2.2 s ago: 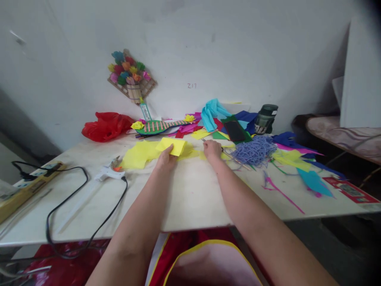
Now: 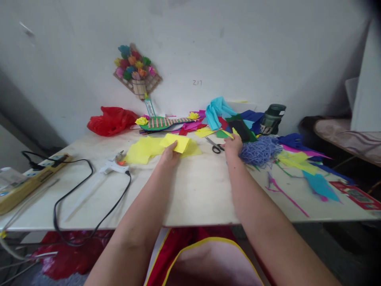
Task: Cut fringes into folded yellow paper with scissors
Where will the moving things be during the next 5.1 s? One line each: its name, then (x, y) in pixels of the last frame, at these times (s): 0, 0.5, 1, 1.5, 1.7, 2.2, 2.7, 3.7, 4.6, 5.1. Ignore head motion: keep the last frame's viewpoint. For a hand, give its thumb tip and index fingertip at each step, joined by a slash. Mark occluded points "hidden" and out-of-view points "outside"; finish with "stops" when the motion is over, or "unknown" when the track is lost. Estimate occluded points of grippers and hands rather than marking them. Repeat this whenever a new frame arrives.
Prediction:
long folded yellow paper strip: (176, 143) (177, 142) (178, 142) (178, 143) (179, 139) (181, 141) (185, 142) (182, 142) (183, 142) (187, 142)
small folded yellow paper piece: hidden hidden hidden hidden hidden hidden (195, 132) (203, 129) (236, 142) (234, 143)
left hand: (178, 142)/(177, 139) (179, 140)/(178, 137) (181, 140)/(179, 137) (177, 136)/(180, 138) (169, 134)/(184, 139) (183, 141)/(184, 143) (181, 144)/(181, 142) (180, 144)/(179, 142) (181, 144)/(180, 143) (185, 144)/(185, 142)
right hand: (226, 137)/(227, 134) (195, 153)/(193, 151) (196, 145)/(196, 138) (186, 156)/(182, 141) (187, 149)/(184, 139) (187, 146)/(183, 141) (198, 136)/(194, 137) (208, 132)/(207, 132) (227, 134)/(221, 133) (192, 144)/(194, 143)

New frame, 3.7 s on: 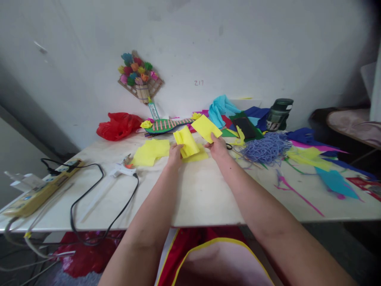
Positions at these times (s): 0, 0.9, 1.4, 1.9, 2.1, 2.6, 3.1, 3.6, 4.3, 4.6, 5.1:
long folded yellow paper strip: (186, 143) (187, 143) (191, 142) (192, 143) (192, 144) (193, 146) (186, 143) (194, 140) (192, 142) (182, 146) (188, 143)
small folded yellow paper piece: (207, 129) (241, 140) stops
left hand: (184, 145)/(183, 143) (185, 145)/(184, 144) (189, 145)/(189, 142) (188, 146)/(187, 142) (189, 144)/(188, 142) (188, 141)/(188, 141) (183, 138)/(184, 139) (183, 145)/(179, 143) (181, 143)/(174, 143) (181, 143)/(176, 140) (180, 139)/(182, 135)
right hand: (211, 132)/(211, 132) (231, 132)/(225, 132) (196, 145)/(198, 143) (200, 141)/(200, 142) (199, 141)/(202, 142) (201, 139)/(203, 136) (194, 142)/(195, 144) (212, 133)/(211, 133) (214, 136)/(212, 132) (199, 142)/(200, 139) (197, 142)/(199, 143)

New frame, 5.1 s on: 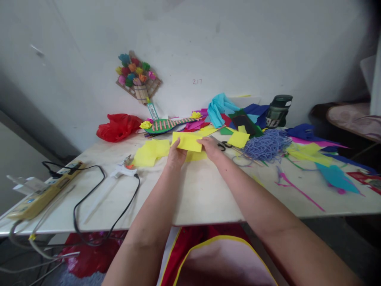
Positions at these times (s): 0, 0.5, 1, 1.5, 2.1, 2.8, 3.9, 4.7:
long folded yellow paper strip: (188, 142) (196, 145) (193, 141) (194, 140) (201, 143) (202, 146) (193, 142) (193, 152)
left hand: (180, 138)/(182, 135) (190, 142)/(188, 138) (181, 138)/(181, 134) (171, 139)/(168, 137) (181, 144)/(179, 144) (181, 143)/(181, 144) unknown
right hand: (196, 141)/(199, 142) (205, 135)/(203, 137) (205, 138)/(204, 135) (215, 137)/(215, 135) (226, 137)/(228, 129) (191, 163)/(189, 163) (201, 132)/(202, 131) (196, 151)/(194, 148)

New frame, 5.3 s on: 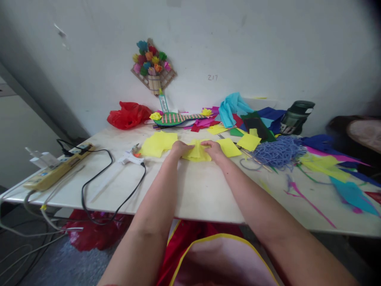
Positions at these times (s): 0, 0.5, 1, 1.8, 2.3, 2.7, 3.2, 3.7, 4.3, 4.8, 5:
left hand: (195, 147)/(188, 150) (194, 152)/(190, 149) (196, 150)/(189, 149) (189, 151)/(186, 148) (188, 150)/(185, 149) (187, 151)/(184, 149) (187, 151)/(183, 140) (185, 152)/(187, 144) stops

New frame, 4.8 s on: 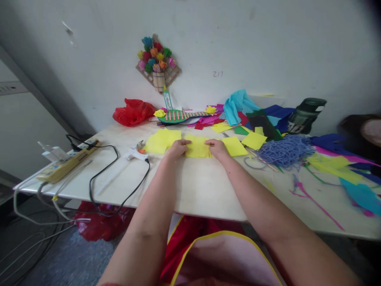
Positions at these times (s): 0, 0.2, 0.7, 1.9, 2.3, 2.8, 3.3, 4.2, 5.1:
right hand: (212, 148)/(205, 143) (212, 147)/(205, 143) (213, 147)/(206, 145) (209, 146)/(206, 142) (216, 146)/(211, 147) (210, 145)/(210, 148) (211, 144)/(211, 148) (211, 143)/(210, 145) (204, 147)/(206, 147)

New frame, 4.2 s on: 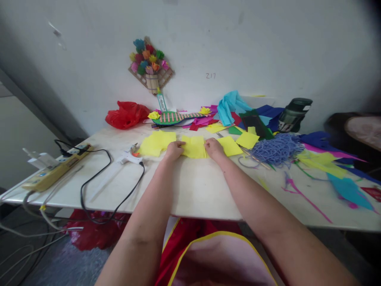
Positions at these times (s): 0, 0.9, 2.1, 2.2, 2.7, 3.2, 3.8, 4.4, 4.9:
long folded yellow paper strip: (197, 148) (196, 148) (204, 146) (204, 145) (209, 145) stops
left hand: (181, 151)/(185, 144) (181, 151)/(185, 143) (184, 151)/(184, 147) (186, 149)/(185, 144) (201, 151)/(202, 144) (205, 152)/(200, 145) (201, 152)/(201, 146) (202, 154)/(202, 147) (205, 156)/(203, 149)
right hand: (206, 144)/(205, 146) (199, 148)/(201, 148) (190, 155)/(188, 148) (190, 155)/(188, 149) (193, 156)/(190, 147) (205, 149)/(203, 143) stops

